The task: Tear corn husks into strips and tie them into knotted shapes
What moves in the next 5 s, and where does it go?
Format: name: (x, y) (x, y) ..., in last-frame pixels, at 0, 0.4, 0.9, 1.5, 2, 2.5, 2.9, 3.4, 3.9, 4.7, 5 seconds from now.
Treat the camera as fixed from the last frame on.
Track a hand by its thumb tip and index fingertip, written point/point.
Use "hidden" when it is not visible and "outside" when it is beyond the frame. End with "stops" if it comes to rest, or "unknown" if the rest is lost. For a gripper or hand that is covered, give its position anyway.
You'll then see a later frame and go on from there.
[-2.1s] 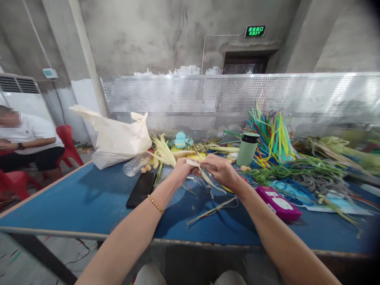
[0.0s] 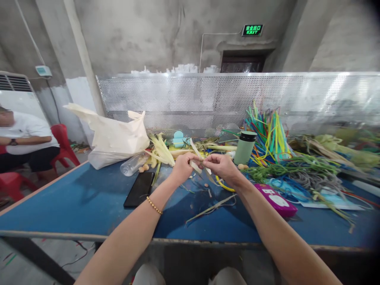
pale corn husk strip: (199, 162) (198, 166) (194, 164) (197, 161) (197, 163) (195, 165) (195, 165) (194, 167) (196, 162) (203, 168) (206, 166)
left hand: (200, 166)/(203, 162) (201, 165)/(201, 169) (197, 160)/(197, 164) (198, 158)/(195, 158) (204, 164)/(200, 163) (201, 167)/(198, 168) (203, 166)/(197, 165) (203, 167)/(199, 170) (204, 164)/(199, 164) (208, 173)/(203, 173) (206, 168)/(202, 169)
right hand: (202, 163)/(204, 165) (203, 163)/(203, 165) (197, 163)/(197, 167) (208, 155)/(204, 159) (200, 162)/(203, 168) (203, 164)/(204, 167) (200, 164)/(202, 169) (201, 161)/(202, 166) (201, 159)/(208, 166) (203, 165)/(204, 168) (210, 160)/(214, 165)

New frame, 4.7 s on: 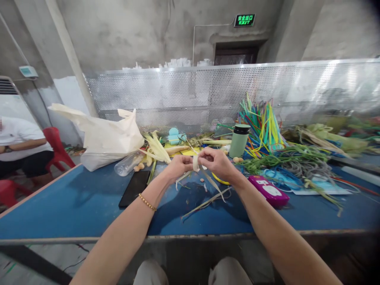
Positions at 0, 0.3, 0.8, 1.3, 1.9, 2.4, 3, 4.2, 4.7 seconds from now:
pale corn husk strip: (197, 163) (200, 161) (190, 158) (192, 161) (197, 161) (194, 162) (194, 165) (193, 162) (193, 166)
left hand: (202, 168)/(197, 168) (200, 163)/(196, 164) (196, 158)/(192, 160) (198, 161)/(192, 164) (201, 163)/(198, 165) (196, 155)/(191, 163) (199, 164)/(195, 163) (199, 160)/(195, 161) (195, 165)/(195, 166)
right hand: (197, 160)/(198, 163) (204, 155)/(208, 160) (201, 149)/(202, 159) (195, 165)/(198, 167) (194, 159)/(201, 161) (194, 156)/(202, 163) (193, 158)/(199, 165) (195, 163)/(198, 167) (193, 165)/(199, 166)

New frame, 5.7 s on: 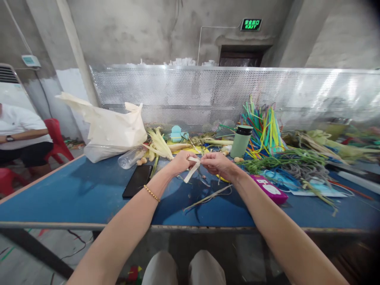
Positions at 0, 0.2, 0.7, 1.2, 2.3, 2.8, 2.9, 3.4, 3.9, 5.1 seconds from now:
pale corn husk strip: (195, 164) (196, 164) (198, 160) (200, 161) (198, 157) (199, 157) (200, 156) (203, 154) (204, 152) (200, 153)
left hand: (197, 165)/(198, 165) (199, 165)/(199, 166) (202, 160)/(199, 161) (204, 164)/(197, 166) (200, 152)/(197, 155) (203, 152)/(198, 154) (204, 154)/(199, 155) (207, 155)/(201, 158) (205, 156)/(201, 156) (206, 157)/(203, 155)
right hand: (199, 162)/(203, 164) (200, 163)/(204, 166) (200, 159)/(205, 162) (199, 160)/(205, 164) (196, 152)/(201, 160) (201, 150)/(202, 156) (203, 147)/(204, 155) (209, 145)/(211, 151) (222, 141)/(225, 145) (203, 151)/(201, 154)

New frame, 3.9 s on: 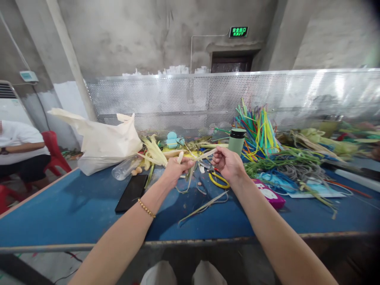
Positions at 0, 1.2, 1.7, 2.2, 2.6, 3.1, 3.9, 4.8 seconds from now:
left hand: (197, 163)/(194, 163) (198, 164)/(196, 162) (201, 171)/(200, 171) (199, 174)/(202, 165) (197, 165)/(195, 167) (190, 161)/(190, 161) (195, 162)/(192, 162) (197, 166)/(193, 167)
right hand: (214, 146)/(218, 151) (195, 158)/(195, 161) (197, 158)/(201, 163) (201, 155)/(204, 161) (197, 157)/(202, 164) (194, 159)/(197, 161) (202, 158)/(200, 158) (197, 164)/(201, 167)

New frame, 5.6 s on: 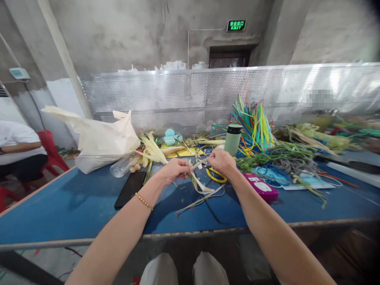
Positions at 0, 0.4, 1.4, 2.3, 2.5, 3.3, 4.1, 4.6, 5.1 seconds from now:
pale corn husk strip: (194, 169) (189, 169) (194, 167) (194, 157) (194, 156) (192, 160) (187, 156) (190, 156) (190, 154)
left hand: (195, 171)/(192, 171) (192, 171)/(187, 172) (194, 164)/(189, 166) (193, 159)/(190, 161) (192, 158)/(189, 159) (191, 156)/(186, 156) (186, 154)/(183, 155) (188, 155)/(187, 155) (190, 154)/(188, 154)
right hand: (210, 158)/(209, 160) (209, 154)/(209, 156) (203, 161)/(203, 161) (195, 152)/(196, 158) (195, 153)/(195, 158) unknown

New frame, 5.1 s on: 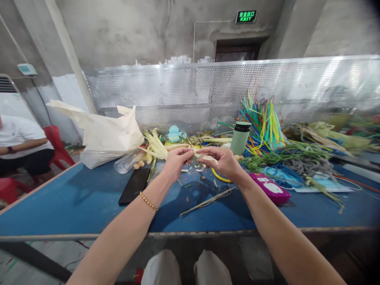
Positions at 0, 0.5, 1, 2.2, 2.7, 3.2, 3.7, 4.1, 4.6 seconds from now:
right hand: (198, 160)/(196, 156) (201, 156)/(198, 156) (201, 153)/(201, 153) (207, 147)/(204, 151) (196, 160)/(192, 157) (198, 157)/(197, 159) stops

